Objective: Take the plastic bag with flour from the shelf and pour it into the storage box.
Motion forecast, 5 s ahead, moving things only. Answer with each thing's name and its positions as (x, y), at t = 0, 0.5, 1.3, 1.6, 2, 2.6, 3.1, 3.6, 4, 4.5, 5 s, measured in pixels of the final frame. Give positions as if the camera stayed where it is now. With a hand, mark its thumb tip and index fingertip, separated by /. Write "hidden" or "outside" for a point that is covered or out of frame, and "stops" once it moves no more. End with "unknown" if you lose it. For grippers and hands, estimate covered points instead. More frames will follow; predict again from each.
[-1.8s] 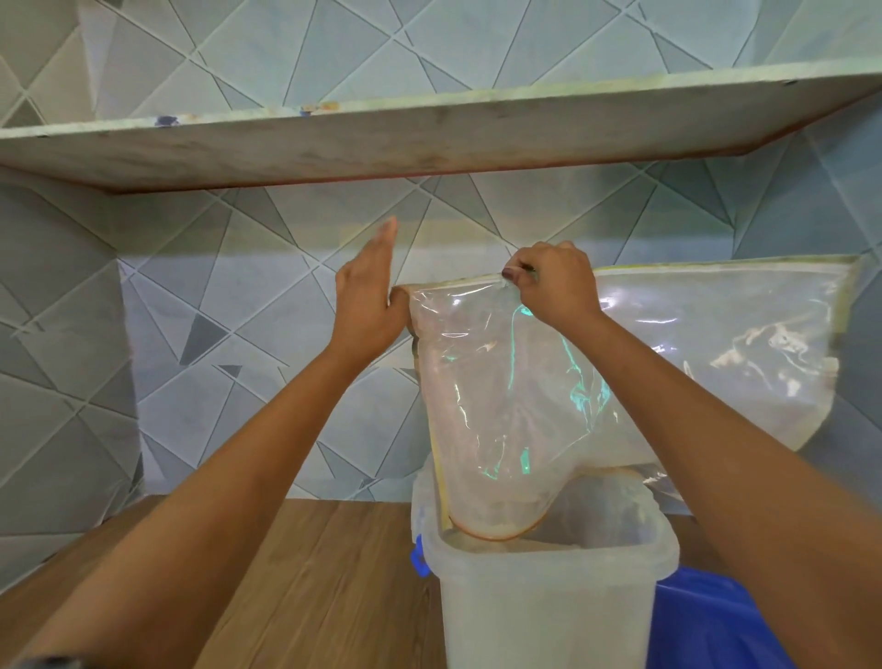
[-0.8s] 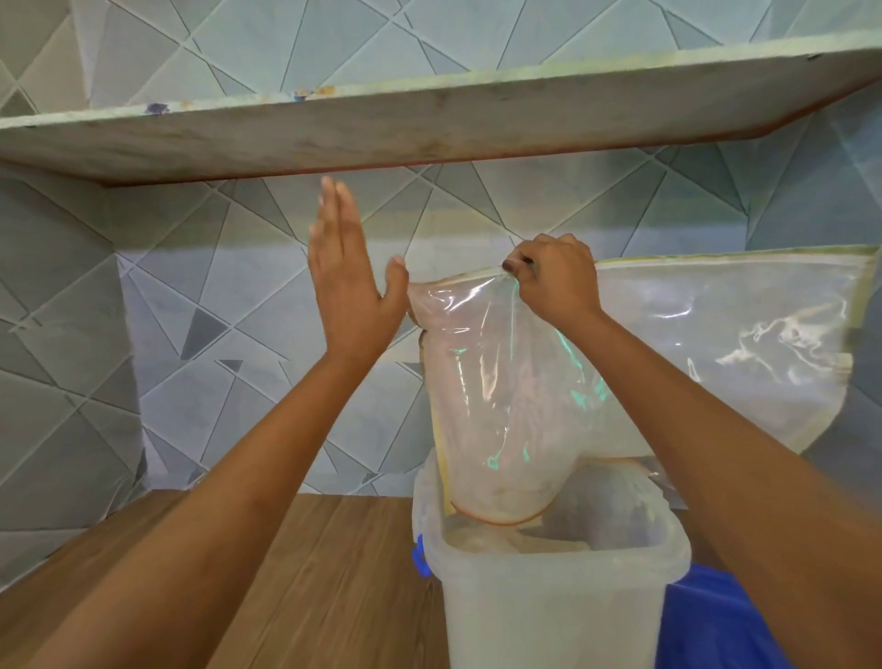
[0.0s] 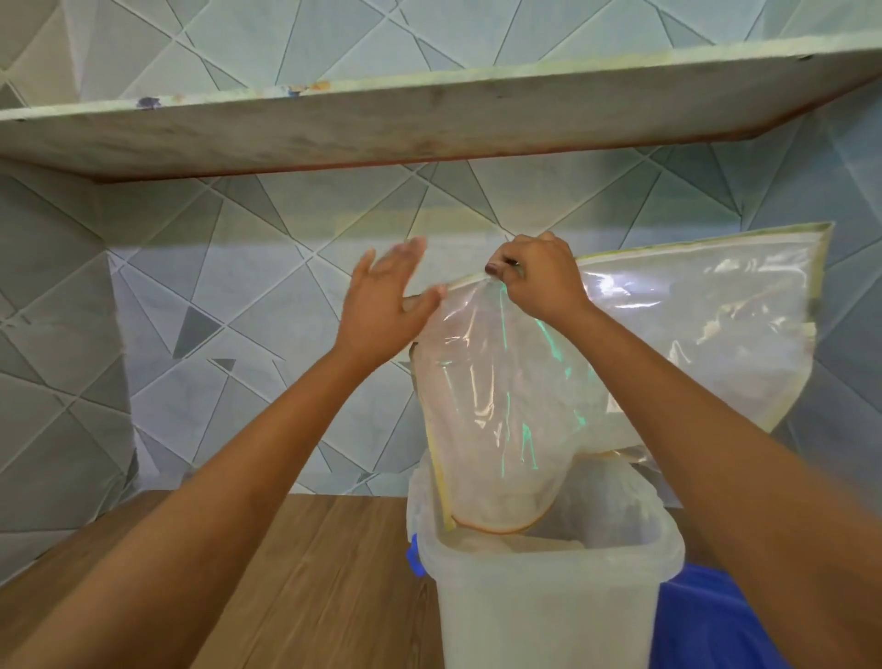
plastic flour bag: (593, 370) (595, 369) (607, 359) (604, 361) (596, 370) (587, 303) (513, 278) (343, 306) (199, 431) (232, 561) (246, 616)
left hand: (442, 285)/(420, 239) (433, 271)/(400, 215) (411, 402)/(363, 377) (408, 384)/(375, 359) (486, 259)/(478, 256) (475, 168)/(471, 168) (379, 175)/(379, 179) (131, 239)/(132, 244) outside (44, 570)/(43, 583) (68, 632)/(73, 631)
right hand: (493, 259)/(492, 267) (503, 247)/(500, 255) (520, 228)/(518, 240) (516, 236)/(516, 247) (517, 244)/(515, 251) (623, 388)/(614, 422) (597, 347)/(597, 361) (459, 345)/(465, 354) (329, 423)/(334, 429) (318, 514)/(315, 520) (316, 567)/(334, 568)

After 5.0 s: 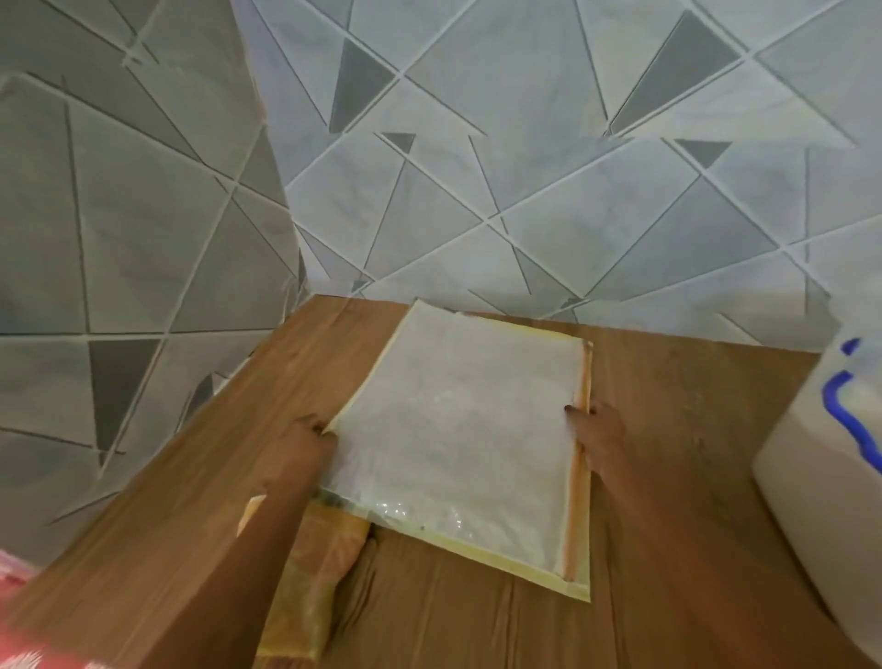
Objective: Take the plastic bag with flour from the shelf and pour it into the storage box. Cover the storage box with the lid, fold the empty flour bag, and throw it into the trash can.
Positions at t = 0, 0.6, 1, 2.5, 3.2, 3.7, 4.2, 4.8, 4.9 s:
left hand: (328, 440)/(328, 437) (519, 489)/(501, 440) outside outside unknown
right hand: (566, 407)/(576, 407) (693, 505)/(690, 463) outside outside unknown

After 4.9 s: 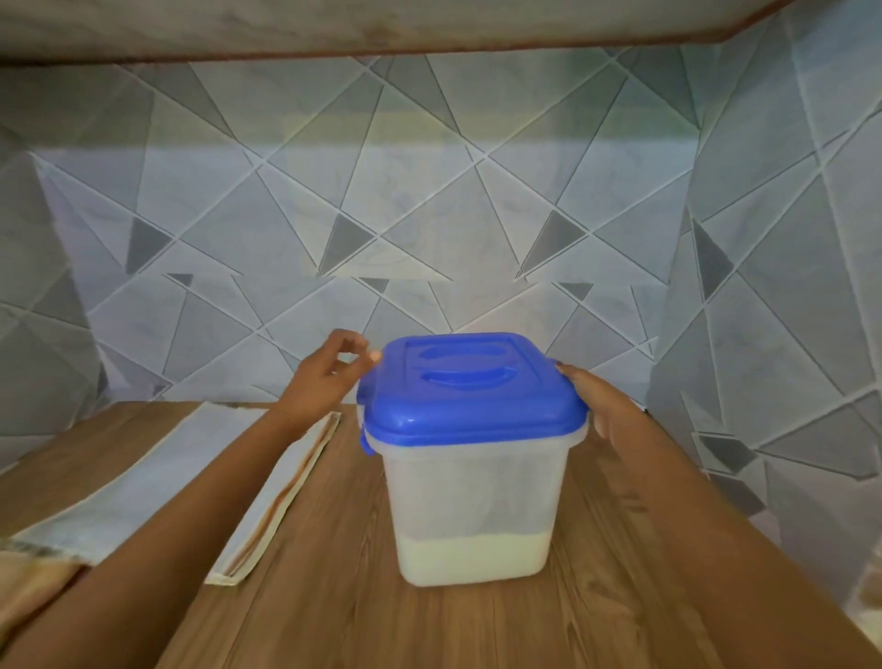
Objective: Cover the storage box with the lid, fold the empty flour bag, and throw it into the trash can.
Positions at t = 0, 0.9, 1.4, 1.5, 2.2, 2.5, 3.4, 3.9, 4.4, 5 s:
plastic flour bag: (179, 483) (179, 483) (179, 483) (179, 483) (179, 483) (179, 483) (179, 483) (179, 483) (179, 483) (210, 492)
blue box lid: (471, 383) (466, 385) (465, 384) (468, 383) (458, 347) (455, 331) (458, 323) stops
translucent storage box: (473, 494) (474, 493) (474, 495) (475, 496) (462, 441) (455, 412) (459, 399) stops
left hand: (385, 347)/(375, 346) (407, 360)/(373, 363) (400, 361)/(377, 363) (407, 365)/(378, 350) (425, 352)/(424, 351) (421, 328)/(422, 329) (392, 389)/(383, 369) (177, 499)/(169, 483) (128, 451)/(116, 445) (151, 459)/(144, 457)
right hand: (549, 363)/(538, 373) (527, 355)/(555, 365) (534, 354)/(549, 365) (520, 352)/(541, 351) (500, 349)/(498, 350) (489, 326)/(488, 330) (458, 379)/(463, 361) (297, 484)/(308, 446) (276, 466)/(304, 456) (282, 469)/(314, 467)

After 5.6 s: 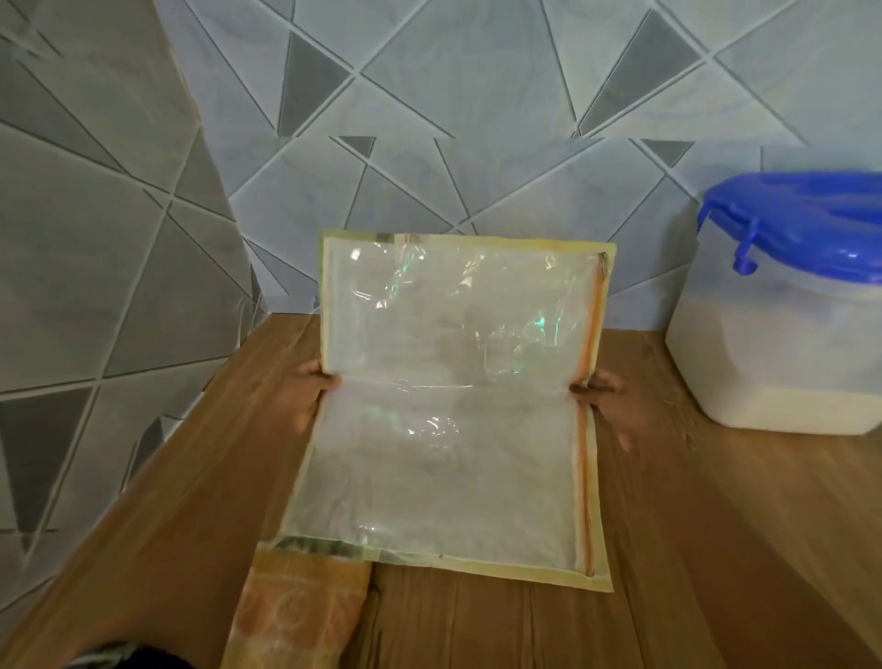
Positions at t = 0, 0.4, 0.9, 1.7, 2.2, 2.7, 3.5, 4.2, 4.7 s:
plastic flour bag: (455, 400) (455, 405) (472, 377) (499, 258) (494, 285) (503, 252) (435, 375) hidden hidden
left hand: (338, 386)/(347, 366) (295, 332)/(317, 348) (352, 331)/(364, 315) (399, 229)/(399, 222) (380, 315)/(395, 282) (406, 337)/(413, 331) (331, 379)/(328, 357) unknown
right hand: (567, 389)/(565, 373) (578, 324)/(576, 326) (558, 225)/(555, 232) (549, 294)/(555, 256) (583, 303)/(569, 283) (584, 302)/(579, 285) (559, 395)/(563, 407) outside unknown

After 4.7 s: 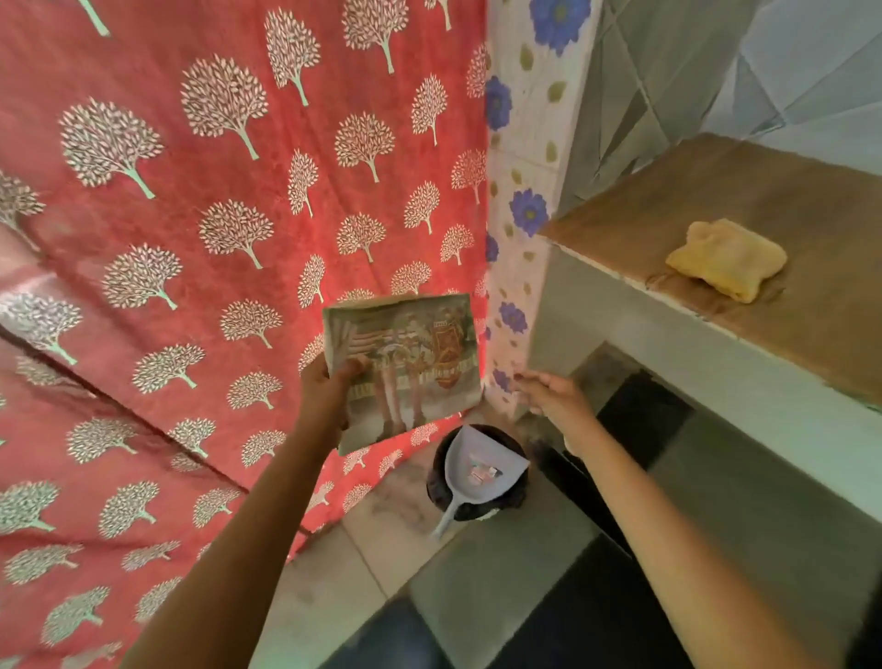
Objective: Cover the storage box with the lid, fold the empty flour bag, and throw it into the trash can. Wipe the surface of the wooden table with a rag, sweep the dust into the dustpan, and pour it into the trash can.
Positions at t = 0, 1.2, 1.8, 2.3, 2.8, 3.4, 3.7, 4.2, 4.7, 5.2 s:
plastic flour bag: (404, 367) (407, 432) (445, 455) (472, 471) stops
gray plastic dustpan: (480, 472) (479, 464) (551, 467) (536, 457) (547, 435) (635, 407) (718, 391) (766, 401) (748, 395) (774, 415)
yellow rag: (728, 258) (728, 258) (728, 258) (728, 258) (728, 258) (728, 258) (725, 261) (711, 269) (601, 234) (840, 351)
left hand: (367, 363)/(365, 358) (392, 439)/(393, 434) unknown
right hand: (510, 384)/(507, 378) (442, 511)/(441, 514) (517, 513)/(515, 511) (509, 506)/(508, 506) (515, 470)/(513, 475) (614, 432)/(598, 438) (707, 422)/(684, 430) (777, 434)/(758, 440) (757, 427)/(738, 432) (768, 436)/(748, 443)

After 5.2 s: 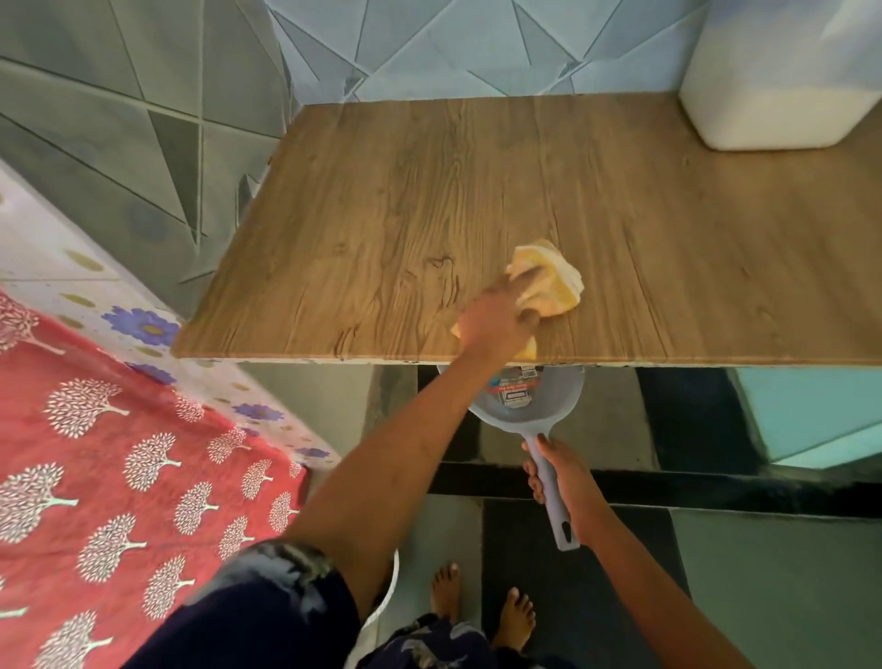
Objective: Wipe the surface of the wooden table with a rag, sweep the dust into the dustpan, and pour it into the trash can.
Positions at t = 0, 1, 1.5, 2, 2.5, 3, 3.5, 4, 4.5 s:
gray plastic dustpan: (524, 397) (593, 400) (620, 406) (629, 389) (687, 393) (720, 396) (735, 416) (704, 410) (728, 417)
yellow rag: (531, 292) (466, 242) (668, 320) (490, 191) (665, 201) (655, 169) (825, 368) (716, 333) (610, 316)
left hand: (529, 307)/(535, 264) (469, 251)/(457, 218) (664, 344)/(691, 305) (497, 199)/(493, 174) (651, 222)/(660, 190) (663, 185)/(669, 161) (772, 373)/(822, 355) (691, 354)/(712, 315) (600, 327)/(587, 290)
right hand: (532, 435)/(523, 453) (606, 455)/(596, 475) (626, 449)/(603, 460) (636, 430)/(611, 439) (692, 441)/(664, 444) (725, 438)/(693, 447) (749, 455)/(726, 467) (734, 469)/(706, 484) (761, 483)/(741, 501)

